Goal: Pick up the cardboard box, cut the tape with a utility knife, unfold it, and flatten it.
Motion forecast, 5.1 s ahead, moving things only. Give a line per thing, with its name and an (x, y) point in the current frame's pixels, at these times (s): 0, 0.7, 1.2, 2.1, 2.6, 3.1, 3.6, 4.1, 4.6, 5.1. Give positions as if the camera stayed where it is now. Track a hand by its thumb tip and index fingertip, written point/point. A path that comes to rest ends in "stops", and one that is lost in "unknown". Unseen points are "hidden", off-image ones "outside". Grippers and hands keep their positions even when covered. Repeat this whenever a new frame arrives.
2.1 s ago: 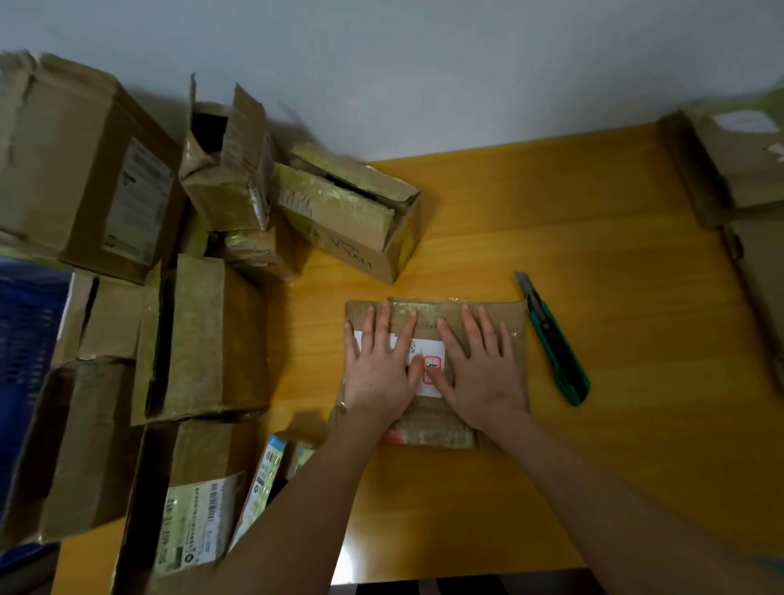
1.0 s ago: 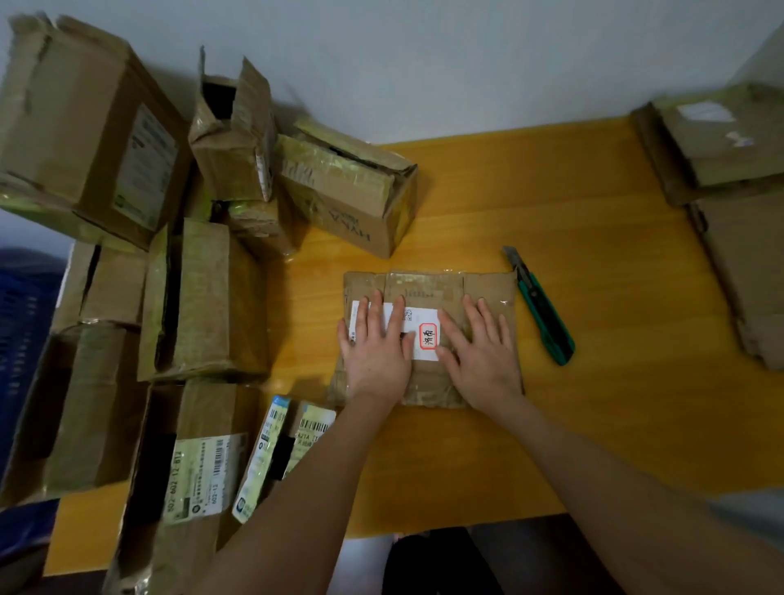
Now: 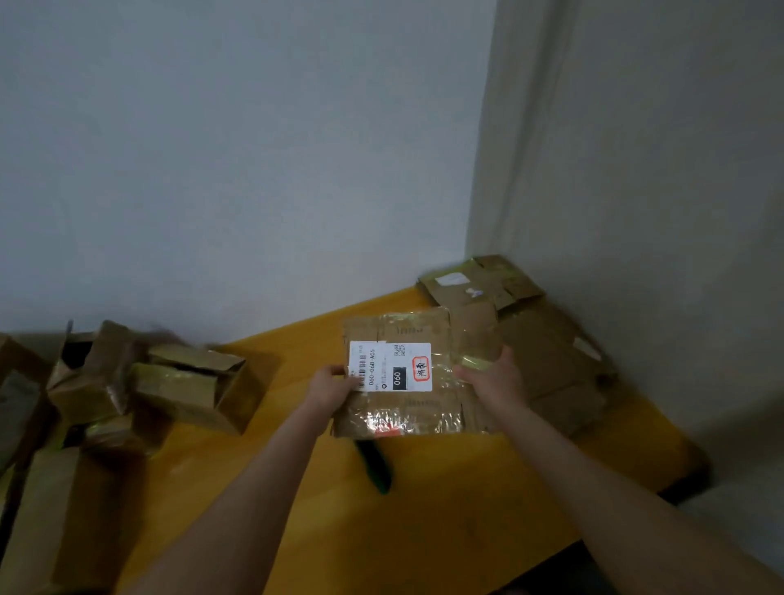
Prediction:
flattened cardboard box with white label and red stamp: (419, 372) (510, 272) (511, 270) (433, 295) stops
small HYNA #10 cardboard box: (196, 386) (196, 386) (196, 386) (196, 386) (196, 386) (195, 389) (208, 429) (235, 428) (228, 442) (227, 426)
green utility knife: (374, 464) (374, 464) (374, 464) (374, 464) (374, 464) (374, 464) (374, 464) (365, 445) (335, 459) (283, 408)
left hand: (358, 381)/(348, 372) (465, 288)/(459, 281) (461, 312)/(442, 289) (188, 506)/(166, 466) (139, 471)/(119, 441) (166, 404)/(149, 397) (195, 414)/(175, 410) (239, 448)/(204, 394) (222, 459)/(195, 401) (164, 441)/(182, 442)
right hand: (454, 368)/(494, 348) (532, 308)/(548, 280) (497, 314)/(505, 283) (214, 472)/(224, 417) (168, 428)/(199, 377) (189, 369)/(231, 348) (149, 448)/(183, 429) (328, 454)/(349, 423) (317, 465)/(342, 459) (245, 416)/(268, 409)

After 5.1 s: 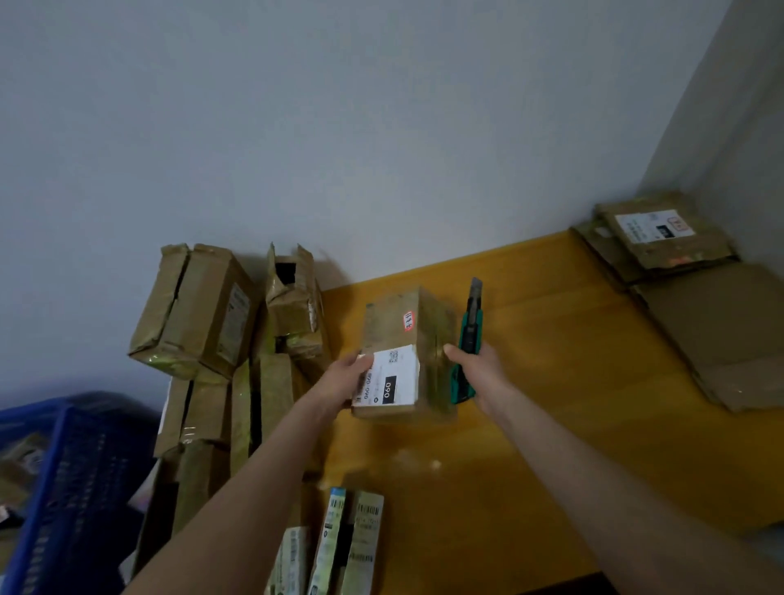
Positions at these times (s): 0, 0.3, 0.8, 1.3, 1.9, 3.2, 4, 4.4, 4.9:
small HYNA #10 cardboard box: (407, 352) (407, 373) (401, 368) (386, 371) (387, 373) (407, 397) (411, 384) (408, 385) (405, 383)
green utility knife: (469, 341) (458, 352) (475, 362) (461, 384) (475, 404) (457, 390) (462, 358) (462, 359) (451, 388)
left hand: (372, 358)/(380, 361) (412, 349)/(394, 340) (397, 409)/(401, 326) (406, 403)/(394, 333) (404, 404)/(395, 333) (422, 389)/(376, 354) (383, 362)/(380, 360) (387, 375)/(373, 358) (392, 376)/(365, 357)
right hand: (444, 344)/(455, 340) (433, 355)/(449, 350) (459, 361)/(468, 360) (450, 383)/(450, 384) (461, 397)/(466, 367) (442, 379)/(450, 384) (425, 363)/(442, 348) (428, 359)/(443, 347) (437, 374)/(439, 368)

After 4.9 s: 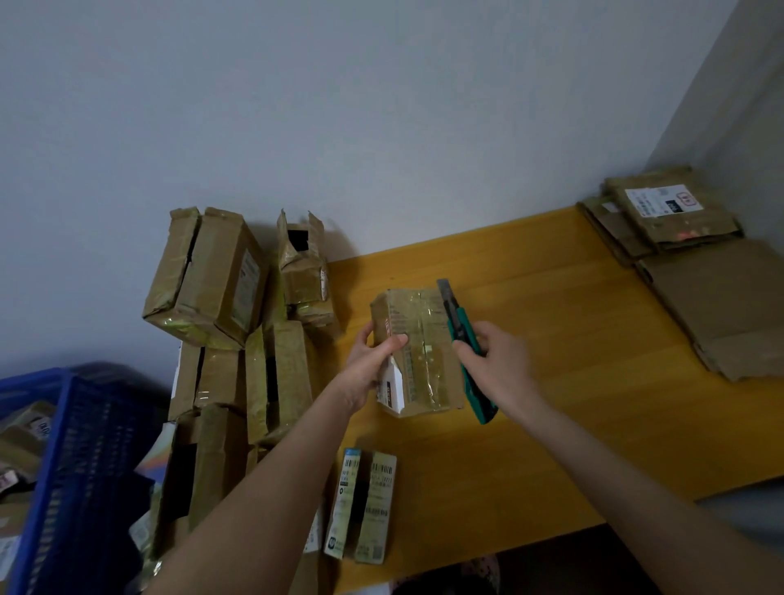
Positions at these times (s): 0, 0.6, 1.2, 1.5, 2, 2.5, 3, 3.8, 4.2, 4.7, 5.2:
small HYNA #10 cardboard box: (416, 351) (412, 349) (409, 346) (405, 334) (401, 309) (414, 340) (408, 330) (410, 344) stops
green utility knife: (467, 352) (457, 362) (448, 368) (451, 379) (478, 375) (472, 347) (471, 334) (464, 314) (509, 377) (517, 375) (522, 399)
left hand: (408, 340)/(378, 324) (406, 340)/(371, 323) (409, 334)/(366, 321) (413, 321)/(364, 305) (392, 296)/(362, 306) (401, 325)/(391, 330) (380, 316)/(362, 282) (425, 376)/(416, 298) (428, 376)/(420, 305) stops
right hand: (455, 336)/(457, 331) (454, 348)/(457, 315) (448, 348)/(448, 327) (446, 362)/(444, 336) (471, 374)/(469, 351) (465, 341)/(466, 346) (469, 332)/(471, 341) (462, 313)/(467, 321) (491, 371)/(493, 355) (493, 374)/(492, 343) (501, 400)/(493, 364)

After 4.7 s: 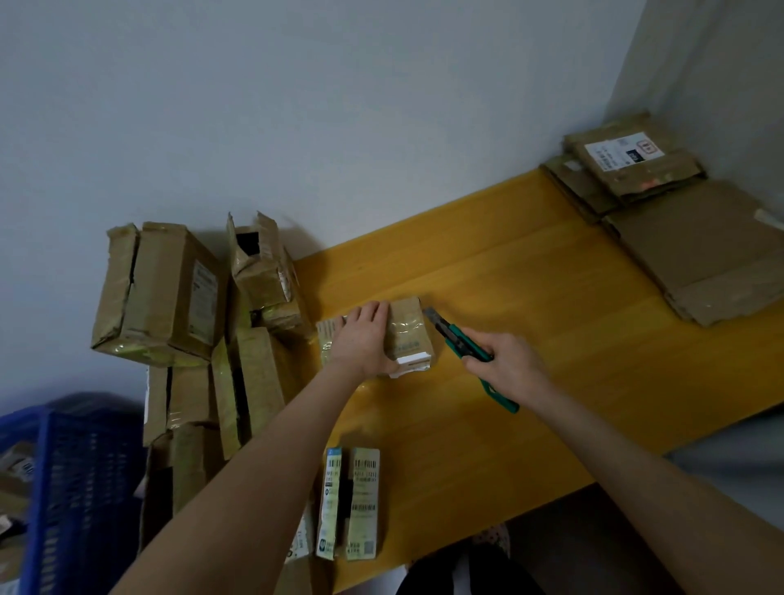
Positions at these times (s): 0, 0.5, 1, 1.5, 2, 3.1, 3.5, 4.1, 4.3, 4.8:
small HYNA #10 cardboard box: (377, 339) (377, 337) (382, 330) (378, 344) (377, 348) (391, 347) (377, 345) (388, 341) (392, 335) (360, 280)
green utility knife: (472, 358) (480, 382) (447, 356) (449, 390) stops
left hand: (402, 364)/(386, 296) (400, 363)/(386, 294) (392, 331)/(345, 302) (380, 348)/(337, 319) (368, 343)/(335, 315) (390, 329)/(383, 326) (357, 329)/(356, 343) (344, 324)/(350, 332) (358, 318)/(358, 332) (320, 241)/(311, 222)
right hand: (463, 355)/(459, 323) (473, 380)/(463, 344) (453, 363)/(465, 340) (382, 332)/(394, 339) (384, 344)/(393, 349) (420, 355)/(425, 351) (385, 351)/(409, 326) (423, 339)/(428, 337) (428, 335)/(467, 280) (433, 252)/(429, 277)

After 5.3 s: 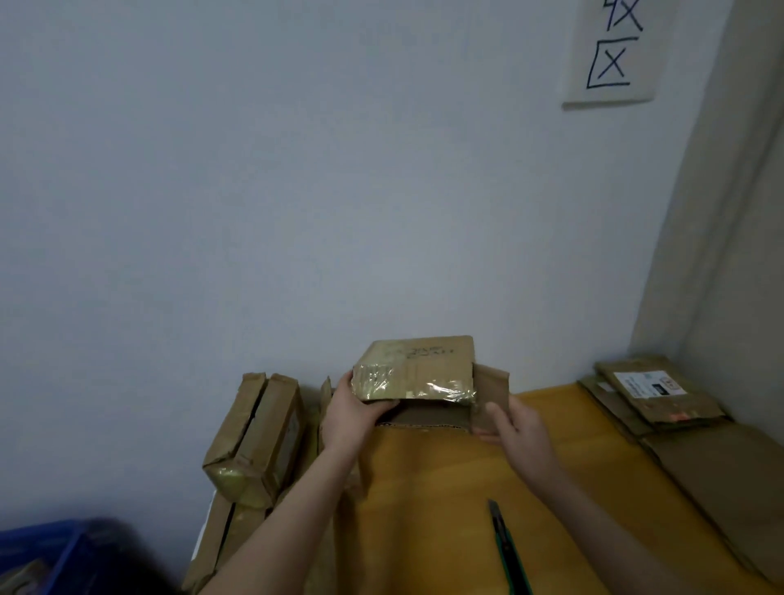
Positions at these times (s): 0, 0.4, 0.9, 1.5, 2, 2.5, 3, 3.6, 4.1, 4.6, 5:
small HYNA #10 cardboard box: (425, 382) (441, 405) (446, 435) (426, 457) (445, 445) (454, 443) (437, 447) (449, 450) (451, 463) (419, 431) (424, 482)
left hand: (398, 397)/(357, 370) (371, 406)/(383, 409) (371, 440)/(384, 451) (391, 445)/(381, 418) (398, 444)/(402, 441) (404, 460)/(420, 470) (416, 471)/(370, 437) (386, 444)/(402, 441) (402, 470)/(396, 459) (387, 431)/(375, 415) (393, 471)/(374, 458)
right hand: (489, 408)/(480, 418) (508, 431)/(496, 425) (504, 422)/(478, 445) (474, 490)/(476, 423) (494, 424)/(491, 441) (493, 456)/(492, 457) (494, 447)/(487, 452) (532, 420)/(500, 430) (502, 472)/(504, 468) (484, 501)/(505, 485) (520, 572)/(524, 529)

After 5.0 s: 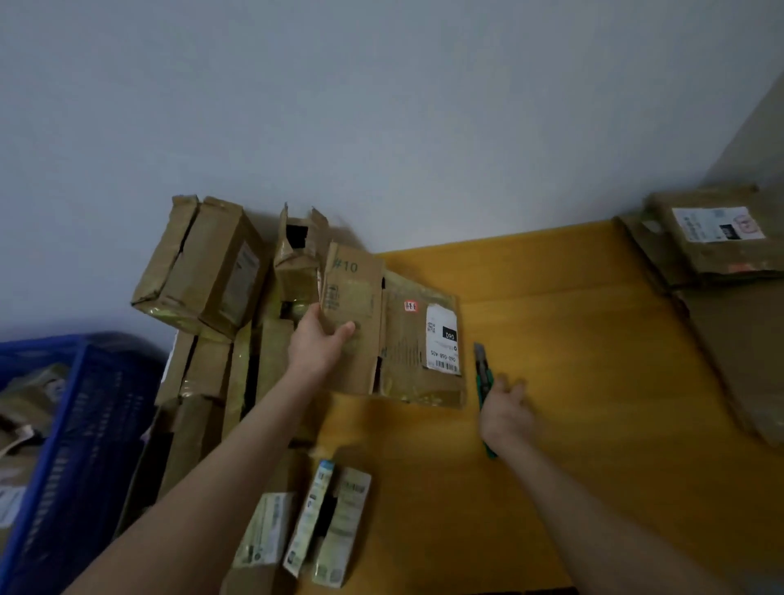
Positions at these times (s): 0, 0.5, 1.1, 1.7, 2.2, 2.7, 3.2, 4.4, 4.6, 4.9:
small HYNA #10 cardboard box: (392, 331) (430, 387) (434, 404) (434, 400) (430, 391) (467, 337) (651, 317) (772, 325) stops
green utility knife: (488, 400) (540, 384) stops
left hand: (354, 319)/(335, 303) (389, 388)/(355, 375) (416, 378)/(405, 355) (417, 376)/(406, 352) (375, 374)/(350, 376) (417, 309)/(395, 313) (649, 315)/(630, 302) (669, 340)/(633, 322) (641, 351)/(608, 328) (548, 376)/(517, 348)
right hand: (490, 413)/(505, 375) (439, 378)/(442, 341) (423, 391)/(425, 363) (424, 389)/(424, 363) (480, 400)/(504, 375) (530, 348)/(562, 316) outside (764, 370)/(774, 299) (722, 335)/(729, 281) (608, 346)/(596, 305)

